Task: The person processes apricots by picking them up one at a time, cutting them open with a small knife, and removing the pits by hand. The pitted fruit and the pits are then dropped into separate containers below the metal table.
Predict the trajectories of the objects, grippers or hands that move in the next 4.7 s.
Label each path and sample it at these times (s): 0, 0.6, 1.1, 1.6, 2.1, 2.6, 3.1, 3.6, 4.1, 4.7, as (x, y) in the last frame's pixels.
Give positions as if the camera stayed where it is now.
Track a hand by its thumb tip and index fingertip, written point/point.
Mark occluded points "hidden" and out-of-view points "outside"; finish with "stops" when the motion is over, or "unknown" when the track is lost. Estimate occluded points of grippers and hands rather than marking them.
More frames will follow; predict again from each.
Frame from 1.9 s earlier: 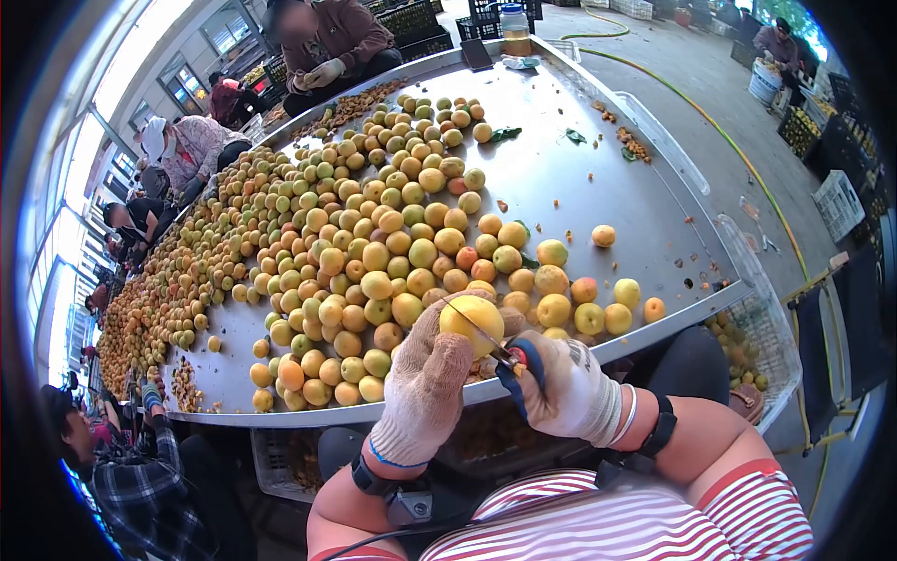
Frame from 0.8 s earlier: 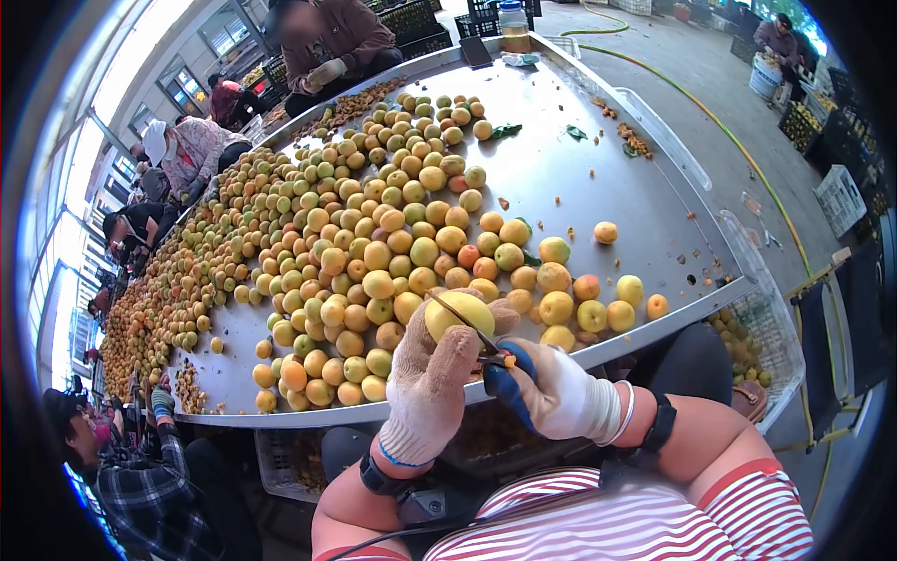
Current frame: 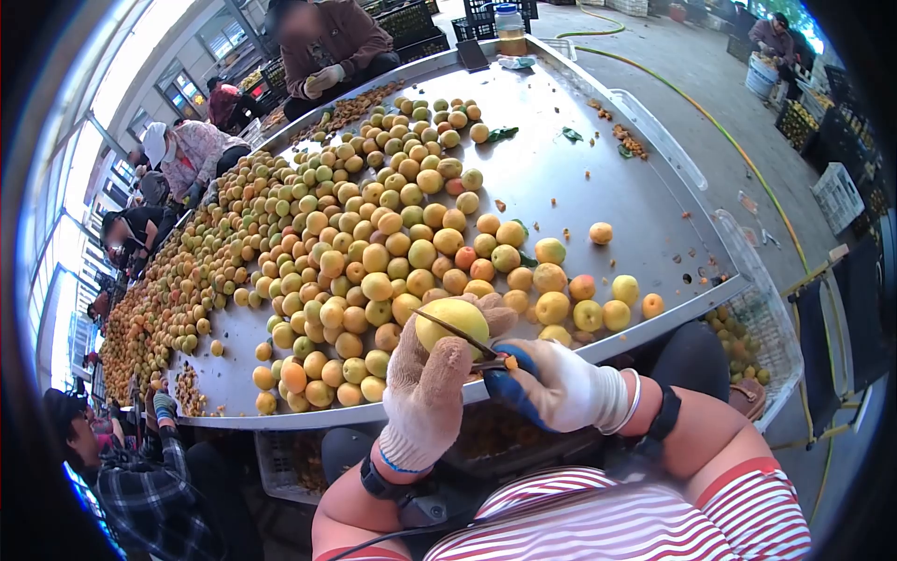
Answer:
curved knife with red handle: (498, 358) (497, 350) (498, 353) (505, 355) (507, 350) (528, 283) (565, 291) (554, 296) (527, 318) (567, 291)
large yellow-green apricot: (451, 327) (454, 319) (456, 324) (459, 333) (419, 305) (501, 349) (512, 336) hidden hidden (463, 336)
left hand: (436, 332)/(475, 301) (447, 333)/(470, 290) (473, 340)/(464, 294) (491, 356)/(459, 295) (424, 315)/(428, 271) (508, 366)/(487, 308) (516, 349)/(500, 313) (501, 326)/(504, 320) (492, 314)/(517, 339) (420, 301)/(493, 312)
right hand: (496, 376)/(491, 360) (505, 364)/(496, 328) (509, 361)/(498, 341) (507, 372)/(499, 362) (516, 372)/(505, 358) (513, 311)/(508, 299) (518, 311)/(522, 300) (517, 312)/(522, 298) (514, 333)/(514, 316) (521, 374)/(513, 355)

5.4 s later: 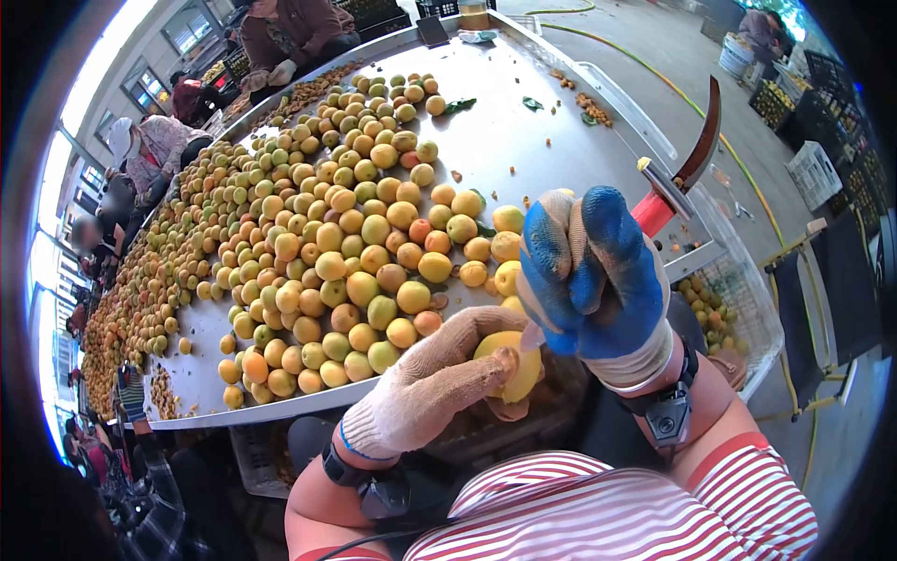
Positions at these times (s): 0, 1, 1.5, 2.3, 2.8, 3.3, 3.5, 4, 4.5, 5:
curved knife with red handle: (667, 192) (650, 277) (606, 203) (587, 209) (573, 233) (558, 264) (543, 278) (569, 203) (647, 218) (652, 232)
large yellow-green apricot: (507, 365) (503, 370) (504, 349) (495, 339) (490, 341) (484, 336) (480, 325) (470, 297) (498, 320) (503, 329)
left hand: (506, 346)/(525, 325) (512, 391)/(520, 339) (515, 348)/(516, 318) (516, 351)/(508, 315) (520, 352)/(507, 322) (505, 348)/(487, 310) (503, 346)/(490, 299) (498, 312)/(476, 280) (512, 332)/(497, 289) (515, 346)/(500, 292)
right hand: (615, 191)/(587, 291) (542, 295)/(524, 325) (549, 248)/(527, 278) (549, 200)/(551, 260) (503, 280)/(474, 246) (487, 278)/(471, 272) (485, 271)/(470, 263) (511, 191)/(493, 232) (589, 192)/(556, 272) (584, 201)/(542, 272)

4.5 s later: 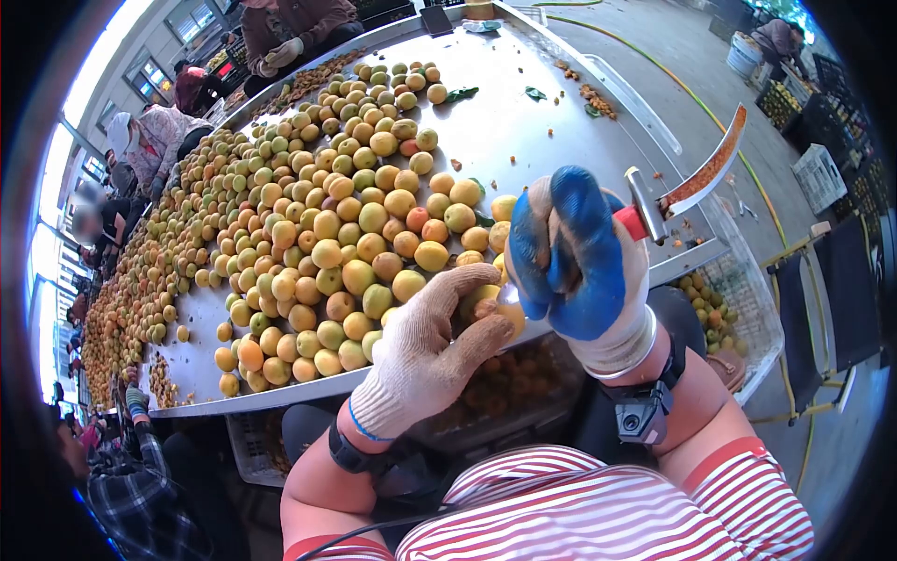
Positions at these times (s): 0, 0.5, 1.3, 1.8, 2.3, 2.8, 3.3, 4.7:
curved knife with red handle: (648, 209) (653, 224) (503, 292) (579, 174) (504, 224) (516, 248) (529, 214) (607, 198)
large yellow-green apricot: (492, 311) (496, 321) (492, 295) (489, 281) (461, 288) (465, 295) (417, 266) (456, 394)
left hand: (505, 325)/(492, 280) (508, 339)/(494, 283) (479, 350)/(496, 313) (500, 295)/(482, 252) (462, 287)/(448, 239) (446, 282)/(447, 255) (388, 250)/(417, 245) (468, 393)/(463, 385)
right hand: (586, 179)/(550, 263) (580, 189)/(536, 262) (442, 288)/(446, 291) (535, 158)/(537, 205) (483, 221)/(466, 245) (481, 257)/(469, 248) (477, 233)/(466, 232) (573, 192)/(543, 202)

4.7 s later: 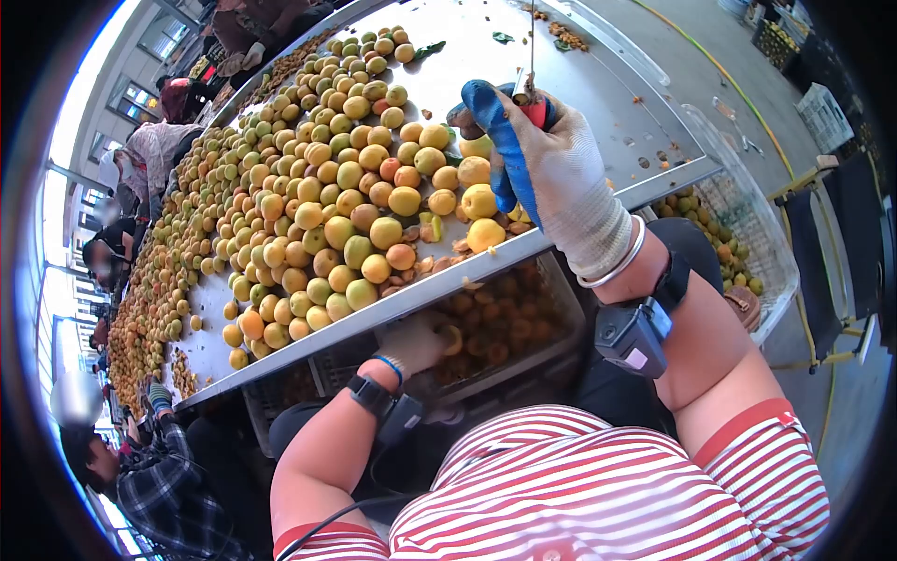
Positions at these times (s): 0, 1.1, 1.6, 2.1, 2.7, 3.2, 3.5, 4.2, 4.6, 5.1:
curved knife with red handle: (530, 95) (531, 73) (499, 88) (403, 156) (450, 82) (506, 67) (479, 74) (384, 166) (398, 178) (410, 191)
small orange-yellow apricot: hidden hidden hidden hidden hidden hidden (433, 191) (367, 184) (367, 191) (371, 198)
small yellow-green apricot scrap: (436, 229) hidden (332, 256) (265, 537) hidden hidden hidden hidden hidden hidden
left hand: (458, 337)/(454, 330) (438, 236)/(420, 219) (358, 264)/(353, 235) (273, 533)/(273, 529) (268, 405)/(256, 385) (447, 215)/(446, 177) (434, 213)/(427, 175) (367, 193)/(379, 157) (390, 210)/(377, 166) (398, 213)/(375, 166)
right hand: (483, 93)/(467, 114) (520, 97)/(520, 94) (490, 109)/(483, 102) (398, 175)/(392, 177) (451, 98)/(441, 106) (510, 76)/(491, 95) (484, 86)/(465, 104) (393, 166)/(390, 196) (402, 185)/(397, 201) (407, 203)/(404, 208)

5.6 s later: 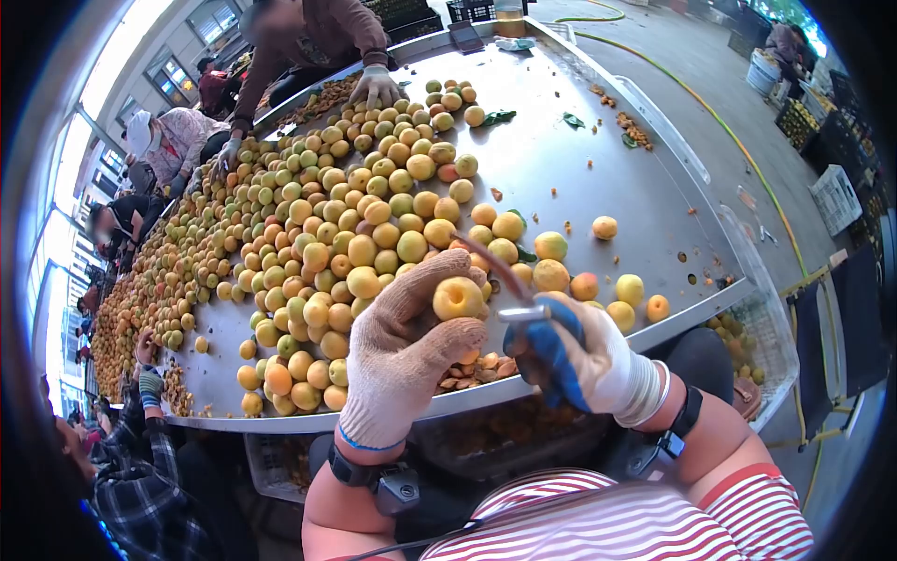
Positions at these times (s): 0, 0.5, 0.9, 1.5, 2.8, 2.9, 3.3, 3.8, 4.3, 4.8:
curved knife with red handle: (524, 313) (488, 332) (496, 333) (490, 333) (523, 288) (529, 279) (548, 266) (546, 266) (551, 260) (504, 372)
small orange-yellow apricot: (458, 300) (445, 294) (454, 295) (447, 294) (496, 333) (470, 311) (460, 304) (481, 301) (487, 295) (440, 277)
left hand: (479, 328)/(463, 267) (429, 302)/(460, 262) (465, 305)/(458, 256) (457, 311)/(444, 258) (498, 343)/(489, 291) (469, 319)/(476, 275) (459, 305)/(470, 260) (471, 287)/(482, 278) (478, 284)/(489, 287) (443, 279)/(448, 251)
right hand: (532, 323)/(516, 346) (497, 349)/(493, 327) (499, 346)/(503, 324) (504, 344)/(503, 327) (522, 322)/(509, 344) (532, 316)/(510, 338) (531, 351)/(519, 306) (540, 289)/(524, 302) (541, 284)/(526, 293) (509, 406)/(487, 367)

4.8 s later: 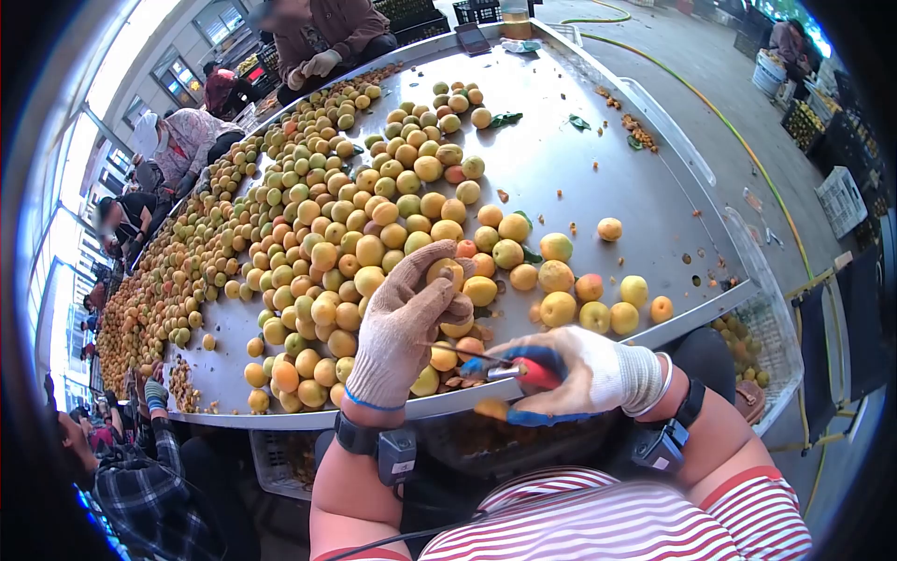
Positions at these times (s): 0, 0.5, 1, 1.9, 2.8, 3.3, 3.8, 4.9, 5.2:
curved knife with red handle: (507, 370) (739, 247) (728, 301) (672, 226) (553, 253) (525, 328) (522, 327) (572, 241) (570, 234)
small orange-yellow apricot: (446, 276) (556, 365) (555, 367) hidden hidden hidden hidden hidden hidden
yellow apricot: (479, 292) (479, 292) (479, 292) (479, 292) (482, 302) (482, 340) (491, 337) (517, 302) (533, 329)
left hand: (449, 279)/(454, 251) (554, 377)/(565, 331) (560, 379)/(574, 336) (543, 401)/(541, 385) (467, 307)/(490, 271) (505, 372)/(493, 301) (518, 358)/(492, 305) (505, 332)/(490, 277) (533, 356)/(512, 286)
right hand: (511, 403)/(490, 366) (707, 234)/(674, 317) (665, 269)/(635, 345) (632, 219)/(619, 255) (560, 282)/(549, 264) (536, 338)/(525, 349) (523, 342)/(505, 339) (548, 274)/(535, 275) (569, 266)/(544, 260)

